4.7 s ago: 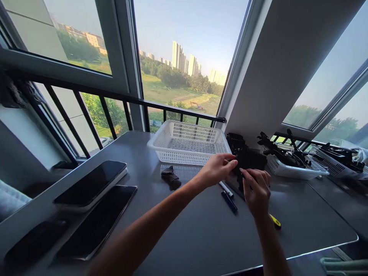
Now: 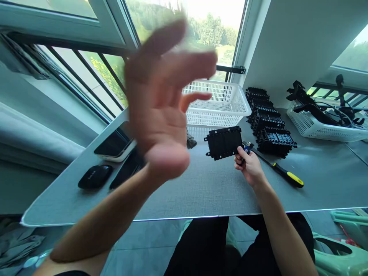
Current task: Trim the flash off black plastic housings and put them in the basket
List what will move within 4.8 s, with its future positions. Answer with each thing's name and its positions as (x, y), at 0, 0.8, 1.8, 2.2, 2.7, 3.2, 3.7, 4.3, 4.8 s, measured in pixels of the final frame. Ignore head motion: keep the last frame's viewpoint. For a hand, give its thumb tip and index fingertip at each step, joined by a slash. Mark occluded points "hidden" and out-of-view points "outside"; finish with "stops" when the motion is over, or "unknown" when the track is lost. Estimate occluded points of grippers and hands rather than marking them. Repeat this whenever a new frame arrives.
black plastic housing: (224, 143) (223, 146) (231, 155) (232, 157) (228, 154) (224, 150) (226, 151) (220, 146) (219, 149)
blue lighter: (246, 152) (246, 148) (219, 173) (218, 175) (224, 170) (242, 157) (231, 165) (238, 158) (243, 154)
right hand: (237, 146)/(242, 155) (242, 148)/(243, 145) (221, 161)/(218, 174) (220, 165)/(218, 175) (227, 161)/(226, 170) (246, 152)/(244, 160) (234, 156)/(232, 165) (229, 156)/(235, 163) (228, 153)/(237, 157)

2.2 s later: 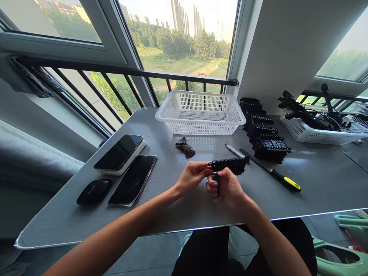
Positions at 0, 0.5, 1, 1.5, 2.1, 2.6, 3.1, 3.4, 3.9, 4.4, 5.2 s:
black plastic housing: (229, 166) (226, 163) (222, 159) (224, 160) (218, 155) (217, 158) (218, 162) (220, 159) (224, 163) (225, 163) (222, 160)
blue lighter: (217, 184) (223, 178) (239, 165) (229, 173) (235, 166) (240, 162) (229, 170) (222, 176) (224, 178) stops
left hand: (216, 171)/(215, 175) (213, 169)/(216, 167) (211, 165)/(210, 165) (213, 167)/(214, 166) (208, 161)/(206, 155) (212, 166)/(207, 154) (212, 165)/(210, 161) (212, 168)/(210, 164) (211, 174)/(213, 168) (211, 175)/(214, 168) (211, 171)/(212, 165)
right hand: (218, 174)/(217, 184) (225, 169)/(224, 178) (242, 160)/(241, 168) (231, 164)/(230, 173) (226, 164)/(233, 171) (226, 161)/(235, 165) unknown

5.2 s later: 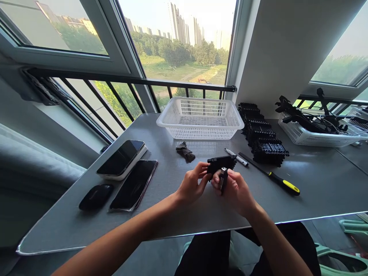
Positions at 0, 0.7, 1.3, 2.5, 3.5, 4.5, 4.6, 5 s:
black plastic housing: (221, 164) (214, 160) (205, 155) (208, 156) (217, 157) (224, 167) (225, 169) (227, 171)
blue lighter: (224, 180) (234, 172) (241, 169) (232, 170) hidden (216, 189) stops
left hand: (211, 175)/(212, 169) (210, 167)/(207, 163) (204, 163)/(199, 156) (208, 167)/(199, 154) (206, 162)/(207, 159) (212, 171)/(206, 168) (212, 172)/(207, 170) (213, 174)/(209, 172)
right hand: (227, 171)/(219, 182) (219, 177)/(216, 165) (226, 167)/(225, 165) (218, 171)/(220, 165) unknown

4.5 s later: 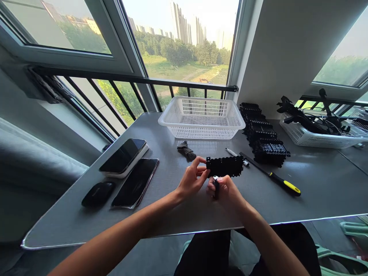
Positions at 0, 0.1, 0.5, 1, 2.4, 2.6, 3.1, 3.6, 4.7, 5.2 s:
black plastic housing: (225, 166) (226, 168) (228, 170) (229, 171) (223, 164) (225, 167) (214, 157) (212, 161) (221, 163) (225, 167)
blue lighter: (216, 188) (216, 188) (217, 191) (219, 189) (230, 179) (223, 184) (238, 170) (234, 170) (226, 178) (225, 183)
left hand: (213, 170)/(207, 167) (213, 171)/(208, 169) (213, 173)/(209, 171) (214, 175)/(211, 173) (209, 169)/(207, 165) (210, 171)/(209, 168) (209, 165)/(202, 159) (214, 171)/(202, 161) (213, 171)/(210, 167) (214, 175)/(215, 171)
right hand: (218, 180)/(216, 189) (218, 181)/(215, 190) (218, 181)/(216, 190) (220, 180)/(219, 188) (233, 169)/(232, 176) (226, 174)/(224, 182) (222, 174)/(231, 178) (219, 171)/(230, 172) (226, 170)/(223, 179) (225, 175)/(225, 182)

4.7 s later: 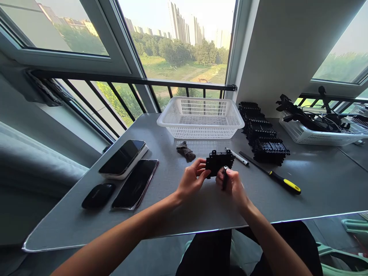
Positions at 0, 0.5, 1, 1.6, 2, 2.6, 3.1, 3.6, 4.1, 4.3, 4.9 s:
black plastic housing: (220, 163) (224, 167) (222, 166) (210, 159) (208, 173) (220, 162) (222, 161) (220, 157) (221, 155) (223, 158) (228, 164)
blue lighter: (225, 178) (224, 182) (229, 178) (240, 168) (236, 165) (247, 164) (248, 164) (253, 163) (225, 179) (219, 184) (220, 186)
left hand: (212, 171)/(210, 167) (213, 175)/(214, 170) (212, 174)/(213, 169) (207, 164)/(205, 158) (208, 169)/(206, 157) (205, 161)/(209, 159) (212, 169)/(212, 158) (210, 168)/(208, 158) (210, 168)/(207, 156) (211, 170)/(209, 158) (213, 175)/(214, 163)
right hand: (225, 170)/(222, 179) (224, 175)/(224, 182) (231, 171)/(229, 178) (234, 161)/(235, 168) (224, 170)/(231, 168) (231, 163)/(242, 166) (234, 163)/(243, 166) (242, 161)/(245, 163) (228, 169)/(224, 179) (220, 173)/(219, 185) (220, 176)/(220, 185)

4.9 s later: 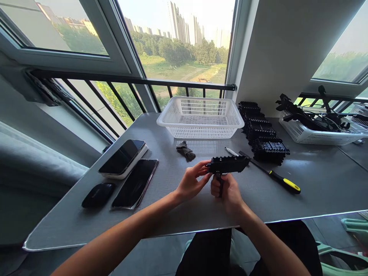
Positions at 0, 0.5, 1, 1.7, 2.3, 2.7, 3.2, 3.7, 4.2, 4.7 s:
black plastic housing: (228, 164) (222, 157) (223, 158) (221, 157) (222, 159) (220, 158) (221, 159) (219, 156) (216, 161) (206, 158)
blue lighter: (220, 186) (230, 178) (231, 178) (233, 174) (244, 164) (243, 164) (244, 164) (241, 161) (243, 163) (232, 166)
left hand: (212, 174)/(214, 163) (208, 166)/(208, 156) (208, 167)/(207, 157) (208, 166)/(206, 156) (209, 169)/(207, 159) (209, 167)/(206, 158) (209, 168)/(206, 158) (208, 166)/(204, 158) (202, 162)/(206, 166) (201, 159)/(193, 148)
right hand: (219, 176)/(220, 185) (233, 168)/(230, 179) (234, 169)/(232, 177) (237, 161)/(233, 172) (230, 161)/(234, 166) (227, 166)/(233, 165) (228, 164)/(233, 166) (236, 158)/(236, 163) (232, 161)/(232, 160) unknown

